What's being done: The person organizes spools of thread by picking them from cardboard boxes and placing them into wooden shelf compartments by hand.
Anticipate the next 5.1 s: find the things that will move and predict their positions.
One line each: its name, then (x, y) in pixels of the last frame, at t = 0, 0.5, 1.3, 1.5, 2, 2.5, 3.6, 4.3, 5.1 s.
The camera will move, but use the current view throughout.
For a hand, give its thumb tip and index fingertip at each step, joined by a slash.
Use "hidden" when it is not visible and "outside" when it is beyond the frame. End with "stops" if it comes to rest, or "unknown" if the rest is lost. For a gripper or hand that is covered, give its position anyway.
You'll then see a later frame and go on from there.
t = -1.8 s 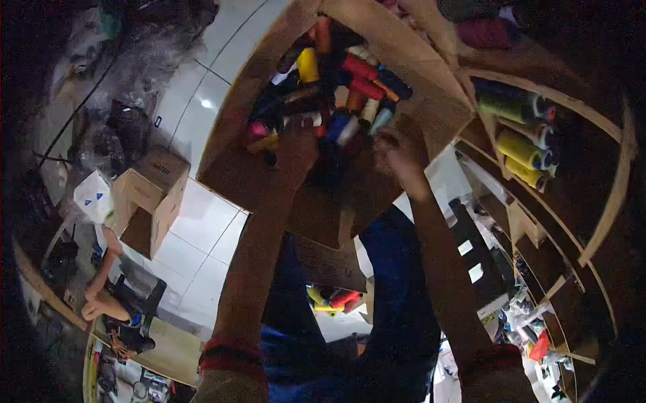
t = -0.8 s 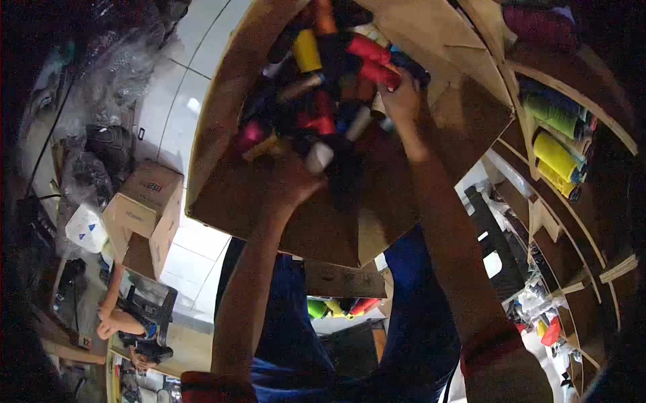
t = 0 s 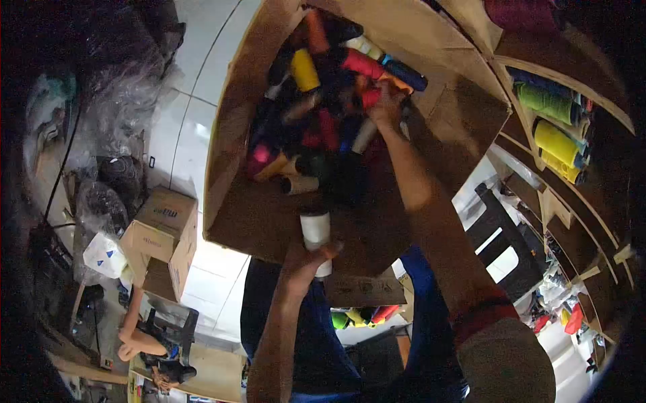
white thread spool: (316, 240) (325, 289) hidden hidden hidden hidden hidden hidden hidden
red thread spool: (372, 97) (560, 180) hidden hidden hidden hidden hidden hidden hidden
cream thread spool: hidden (452, 145) (563, 319) (585, 296) (580, 306) (588, 258) hidden hidden hidden
left hand: (337, 244)/(325, 230) (365, 310)/(340, 245) unknown
right hand: (369, 104)/(381, 86) (523, 237)/(533, 141) unknown

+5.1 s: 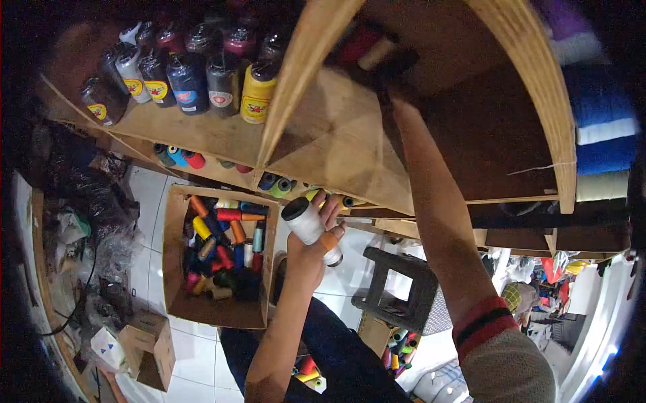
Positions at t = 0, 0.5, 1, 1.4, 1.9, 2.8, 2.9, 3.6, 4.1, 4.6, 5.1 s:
white thread spool: (310, 229) (320, 218) (407, 101) (404, 71) hidden hidden hidden hidden hidden hidden hidden
yellow labelled thread spool: (200, 285) (200, 285) (200, 285) (200, 285) (200, 285) hidden hidden (225, 281) (178, 267) (111, 155) (100, 115)
pink thread spool: (192, 280) (192, 280) (192, 280) (192, 280) (192, 280) hidden hidden (196, 291) (168, 319) (158, 314) (153, 318)
left hand: (341, 232)/(322, 195) (312, 211)/(327, 203) (368, 196)/(336, 162) (350, 229)/(306, 195) (268, 250)/(269, 226) (205, 276)/(201, 268) (204, 276)/(202, 270) (204, 293)/(196, 279) (177, 298)/(175, 264) (171, 286)/(166, 243) (164, 292)/(157, 258)
right hand: (394, 62)/(395, 58) (378, 95)/(382, 92) (434, 111)/(431, 103) (416, 71)/(417, 67) (414, 95)/(413, 90) (206, 283)/(206, 273) (203, 280)/(202, 270) (234, 283)/(239, 268) (180, 262)/(198, 234) (110, 152)/(133, 111) (93, 116)/(106, 77)

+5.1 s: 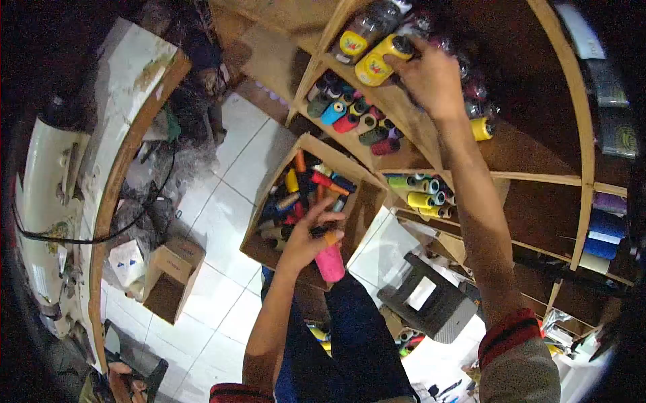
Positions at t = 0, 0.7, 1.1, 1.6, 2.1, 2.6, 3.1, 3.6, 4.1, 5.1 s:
pink thread spool: (328, 258) (292, 260) (290, 260) (281, 250) (328, 253) (409, 262) (426, 283) (434, 275) (447, 256) (462, 239)
cream thread spool: hidden (272, 230) (272, 230) (284, 226) (331, 219) (420, 208) (478, 228) (524, 163) stops
large cream thread spool: (283, 245) (283, 245) (287, 243) (292, 241) (341, 247) (406, 244) (420, 265) (427, 255) (443, 239) (455, 215)
left hand: (342, 235)/(334, 202) (288, 245)/(288, 244) (279, 250)/(279, 251) (266, 238)/(272, 236) (344, 261)/(332, 241) (412, 264)/(402, 235) (421, 262)/(409, 244) (429, 266)/(417, 238) (448, 255)/(436, 224) (462, 234)/(450, 204)
right hand: (385, 58)/(405, 38) (280, 232)/(282, 222) (275, 244)/(275, 229) (291, 246)/(288, 223) (346, 253)/(339, 220) (420, 234)/(426, 213) (481, 244)/(467, 234) (516, 160)/(526, 159) (516, 161)/(518, 161) (492, 226)/(487, 225)

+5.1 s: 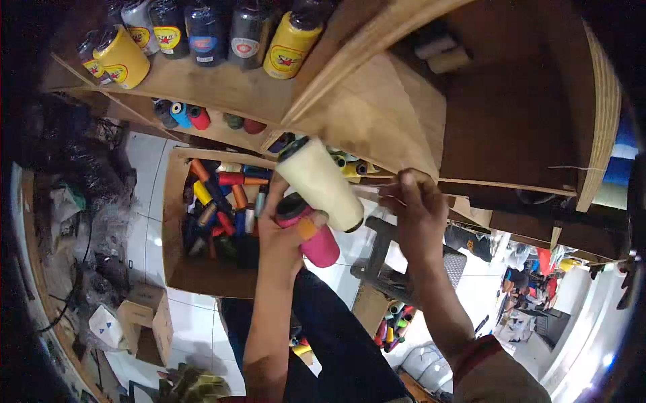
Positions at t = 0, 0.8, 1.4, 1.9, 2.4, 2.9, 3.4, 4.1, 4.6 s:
pink thread spool: (310, 234) (284, 224) (283, 239) (256, 292) (201, 281) outside hidden hidden hidden
large cream thread spool: (321, 184) (381, 165) (344, 210) (246, 192) (171, 187) (190, 297) hidden hidden hidden
left hand: (328, 217)/(299, 172) (310, 209)/(290, 177) (307, 245)/(306, 172) (262, 243)/(261, 214) (187, 231)/(199, 211) (183, 369)/(230, 330) unknown
right hand: (402, 179)/(397, 179) (394, 205)/(375, 188) (381, 228)/(383, 225) (326, 242)/(333, 248) (370, 257)/(367, 235) (265, 314)/(253, 283) unknown

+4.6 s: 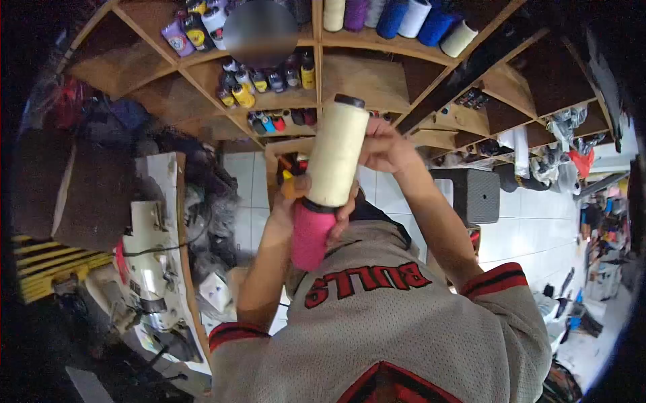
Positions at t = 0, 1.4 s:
pink thread spool: (312, 235) (346, 175)
large cream thread spool: (336, 154) (393, 49)
left hand: (300, 180)/(351, 194) (326, 152)/(335, 154)
right hand: (361, 140)/(332, 118) (400, 57)/(402, 48)

